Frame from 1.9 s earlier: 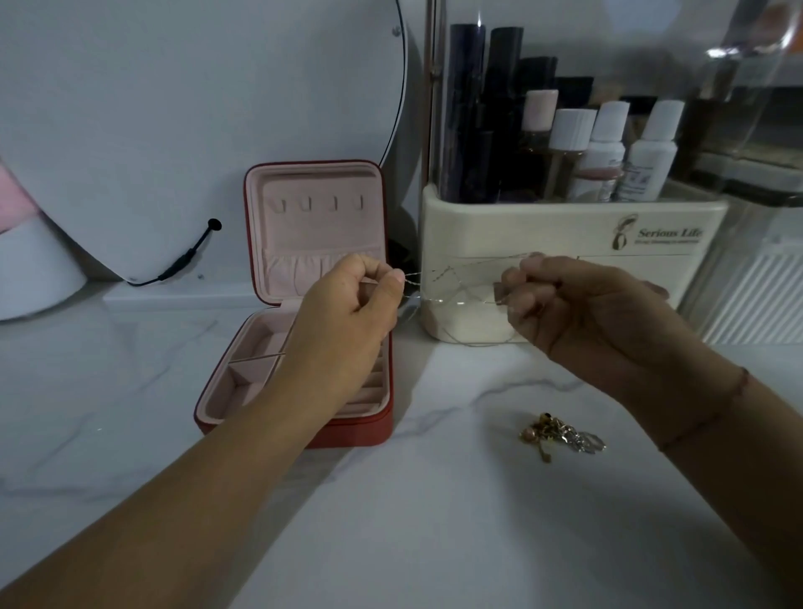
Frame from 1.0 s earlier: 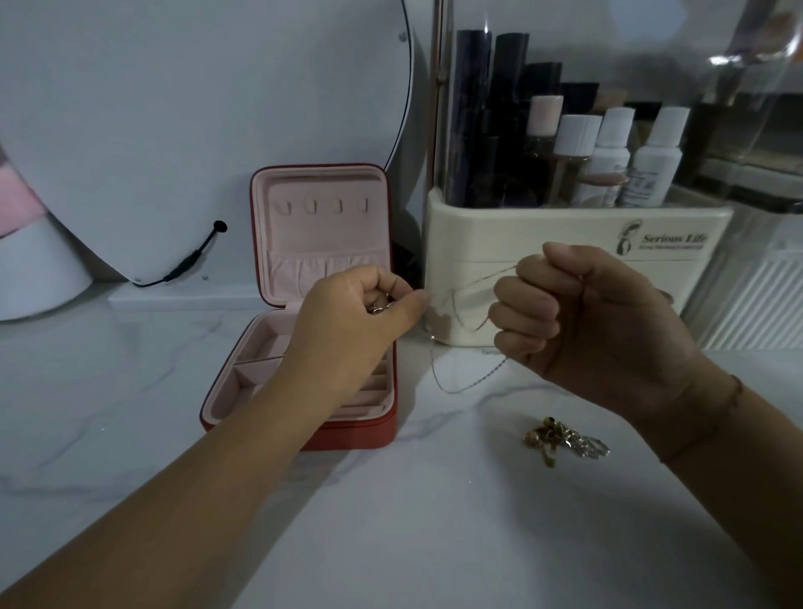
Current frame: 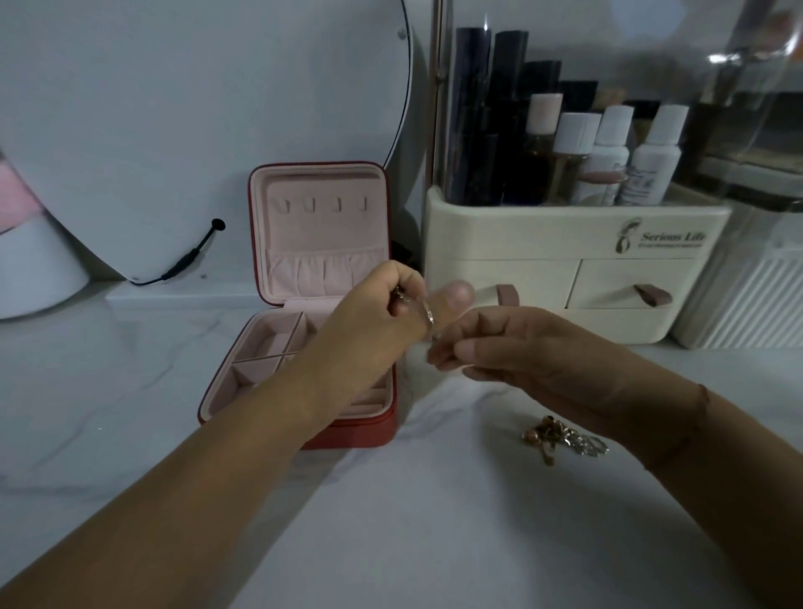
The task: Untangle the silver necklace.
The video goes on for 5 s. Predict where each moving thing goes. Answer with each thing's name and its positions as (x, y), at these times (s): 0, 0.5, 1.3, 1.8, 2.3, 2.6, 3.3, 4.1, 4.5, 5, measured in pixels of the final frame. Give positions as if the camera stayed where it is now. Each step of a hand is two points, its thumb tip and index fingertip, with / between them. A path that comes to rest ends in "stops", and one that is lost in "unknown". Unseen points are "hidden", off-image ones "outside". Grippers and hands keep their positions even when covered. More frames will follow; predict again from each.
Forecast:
tangled silver necklace with pendants: (429, 326) (459, 408) (464, 349) (437, 277) (456, 301) (431, 338) (446, 355) (453, 341) (459, 347) (456, 356)
left hand: (482, 288)/(434, 300) (509, 427)/(489, 310) (451, 327)/(453, 321) (375, 258)/(387, 266) (377, 264)/(391, 274) (403, 277)/(430, 276) (446, 323)/(474, 315) (441, 300)/(448, 315) (455, 311)/(457, 317) (452, 306)/(458, 328)
right hand: (459, 353)/(432, 352) (435, 355)/(423, 362) (500, 280)/(519, 295) (555, 231)/(583, 278) (563, 237)/(563, 261) (469, 315)/(459, 324) (445, 339)/(449, 331) (490, 291)/(478, 299) (479, 291)/(481, 298) (471, 316)/(455, 310)

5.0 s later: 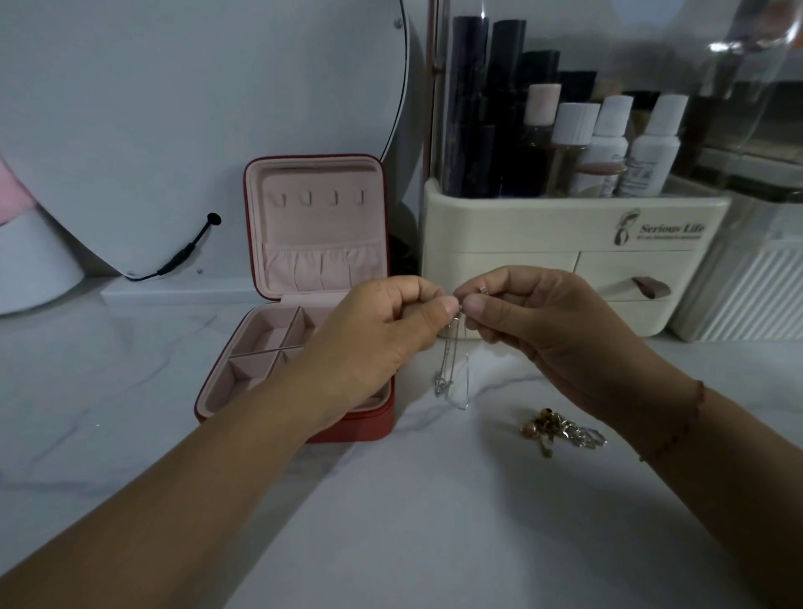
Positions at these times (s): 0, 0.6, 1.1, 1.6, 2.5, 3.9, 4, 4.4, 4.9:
tangled silver necklace with pendants: (453, 349) (452, 355) (450, 355) (455, 353) (447, 344) (462, 295) (462, 291) (448, 318) (463, 308)
left hand: (450, 299)/(456, 320) (451, 313)/(453, 335) (445, 309)/(449, 321) (442, 302)/(454, 311) (438, 291)/(460, 310) (363, 251)/(387, 272) (364, 249)/(388, 266) (372, 232)/(399, 250) (389, 306)/(417, 286)
right hand: (468, 308)/(452, 303) (477, 297)/(477, 302) (467, 309)/(485, 310) (464, 305)/(478, 316) (482, 284)/(496, 304) (544, 231)/(549, 268) (541, 239)/(544, 274) (479, 305)/(489, 332) (574, 210)/(573, 236)

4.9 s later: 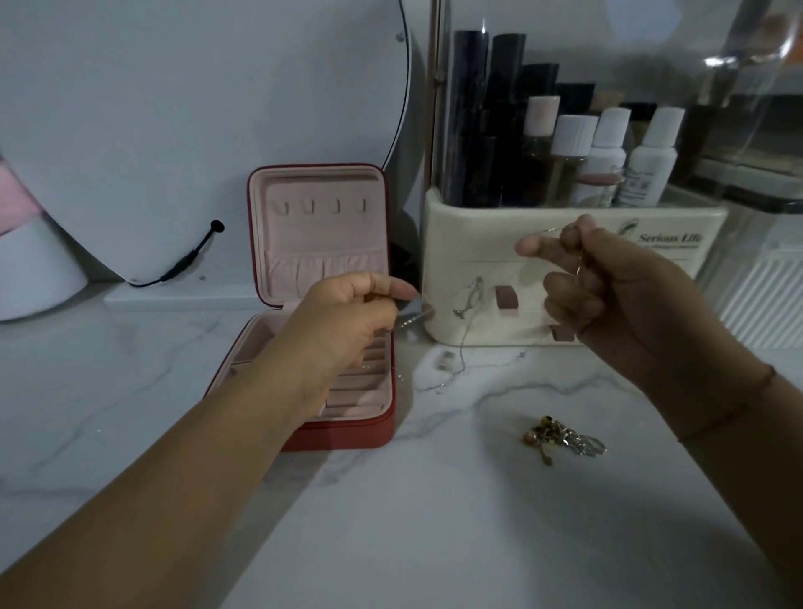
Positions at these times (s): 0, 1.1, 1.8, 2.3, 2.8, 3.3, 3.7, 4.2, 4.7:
tangled silver necklace with pendants: (464, 316) (477, 335) (468, 370) (451, 365) (437, 378) (452, 381) (444, 378) (485, 363) (477, 363)
left hand: (391, 314)/(418, 294) (464, 331)/(461, 317) (463, 334)/(468, 318) (439, 318)/(462, 309) (437, 314)/(445, 308) (451, 317)/(459, 307) (405, 285)/(426, 271) (460, 319)/(469, 318) (450, 305)/(461, 317)
right hand: (574, 220)/(572, 246) (540, 250)/(530, 272) (522, 269)/(509, 291) (519, 266)/(505, 285) (463, 319)/(462, 318) (446, 352)/(446, 344) (457, 344)/(452, 349) (498, 280)/(481, 297) (490, 295)/(474, 311)

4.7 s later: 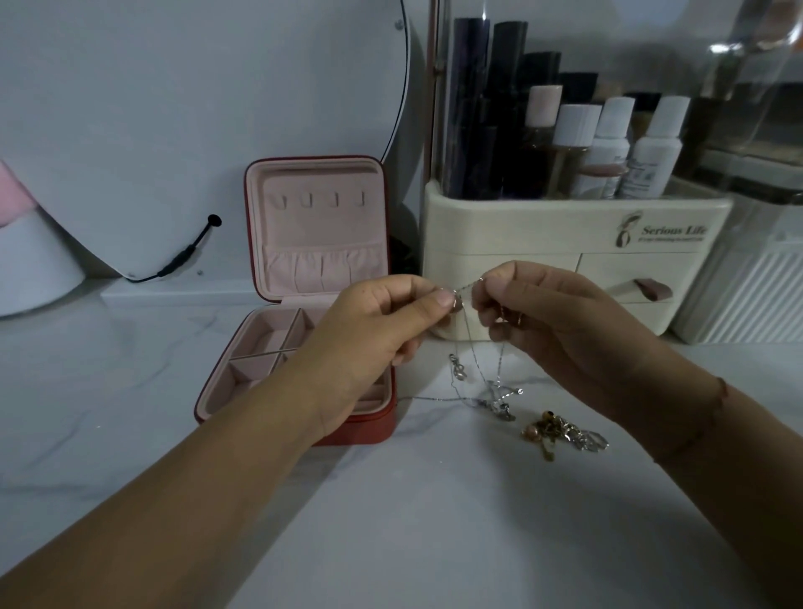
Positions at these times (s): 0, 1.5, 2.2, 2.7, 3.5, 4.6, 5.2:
tangled silver necklace with pendants: (477, 358) (485, 334) (464, 265) (455, 272) (462, 316) (489, 261) (411, 498)
left hand: (449, 299)/(461, 311) (451, 308)/(445, 341) (369, 236)/(367, 259) (367, 241)/(366, 233) (429, 297)/(452, 282) (373, 256)/(390, 272) (185, 424)/(153, 488)
right hand: (491, 289)/(474, 305) (518, 260)/(504, 271) (614, 190)/(640, 247) (564, 230)/(568, 250) (540, 257)/(473, 247) outside/(672, 149) (654, 430)/(624, 456)

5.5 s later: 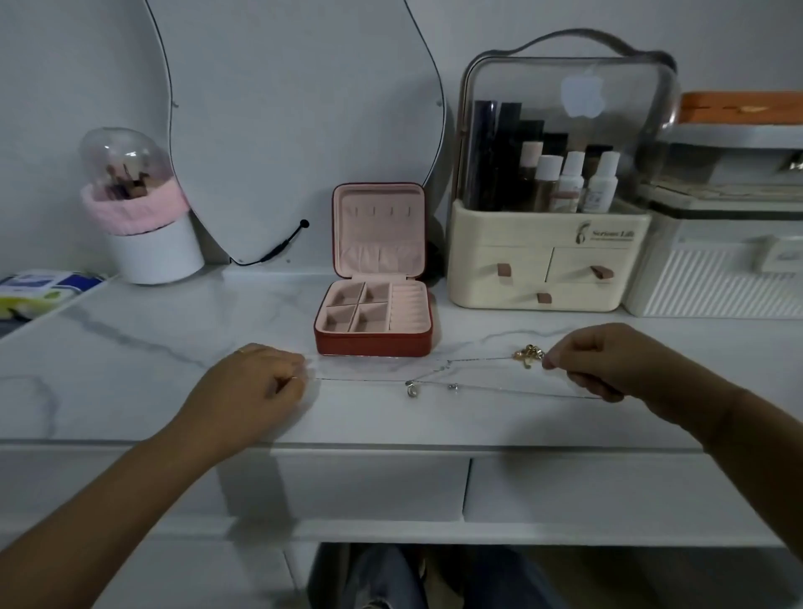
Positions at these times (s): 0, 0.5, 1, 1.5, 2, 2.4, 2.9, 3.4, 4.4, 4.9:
tangled silver necklace with pendants: (433, 379) (437, 358) (434, 384) (435, 387) (432, 389) (433, 382) (424, 377) (424, 370) (455, 361) (457, 358)
left hand: (303, 377)/(288, 401) (329, 370)/(327, 362) (331, 391)/(335, 380) (437, 413)/(419, 383) (411, 384)/(413, 386) (398, 342)/(404, 355) (391, 337)/(400, 345) (380, 327)/(396, 338) (436, 291)/(437, 291) (414, 300)/(432, 309)
right hand: (553, 359)/(546, 374) (567, 341)/(567, 350) (551, 362)/(554, 374) (482, 381)/(474, 368) (443, 391)/(446, 392) (444, 389)/(446, 395) (412, 378)/(406, 370) (422, 362)/(424, 370) (446, 265)/(441, 280) (449, 258)/(447, 269)

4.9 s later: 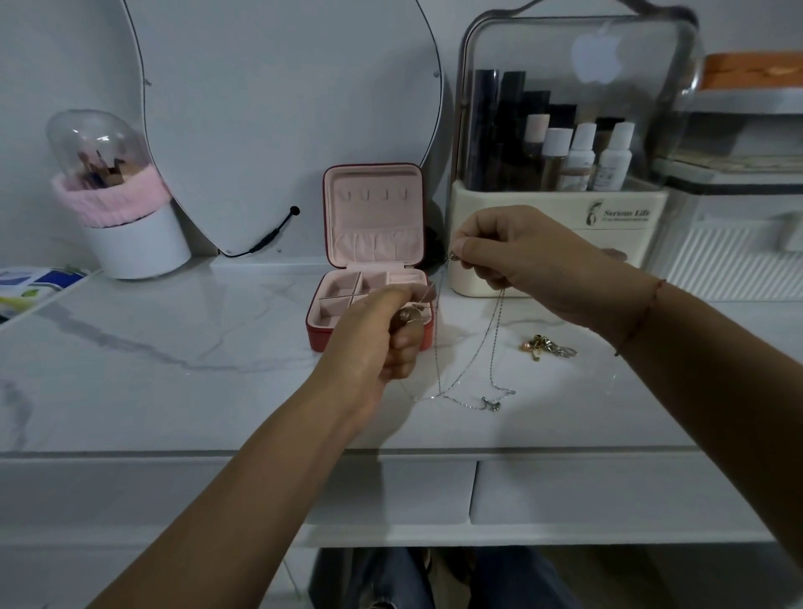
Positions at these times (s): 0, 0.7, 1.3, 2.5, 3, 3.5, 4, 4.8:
tangled silver necklace with pendants: (462, 354) (470, 348) (476, 330) (456, 338) (415, 378) (418, 358) (416, 376) (429, 371)
left hand: (413, 290)/(433, 300) (423, 284)/(440, 291) (405, 275)/(408, 288) (308, 306)/(322, 317) (266, 325)/(281, 333) (257, 334)/(271, 338) (295, 340)/(300, 331) (431, 356)/(423, 352)
right hand: (450, 243)/(449, 255) (461, 243)/(458, 259) (502, 207)/(503, 229) (483, 294)/(480, 299) (510, 329)/(537, 363) (642, 310)/(646, 332) (571, 366)/(583, 367) (431, 352)/(424, 354)

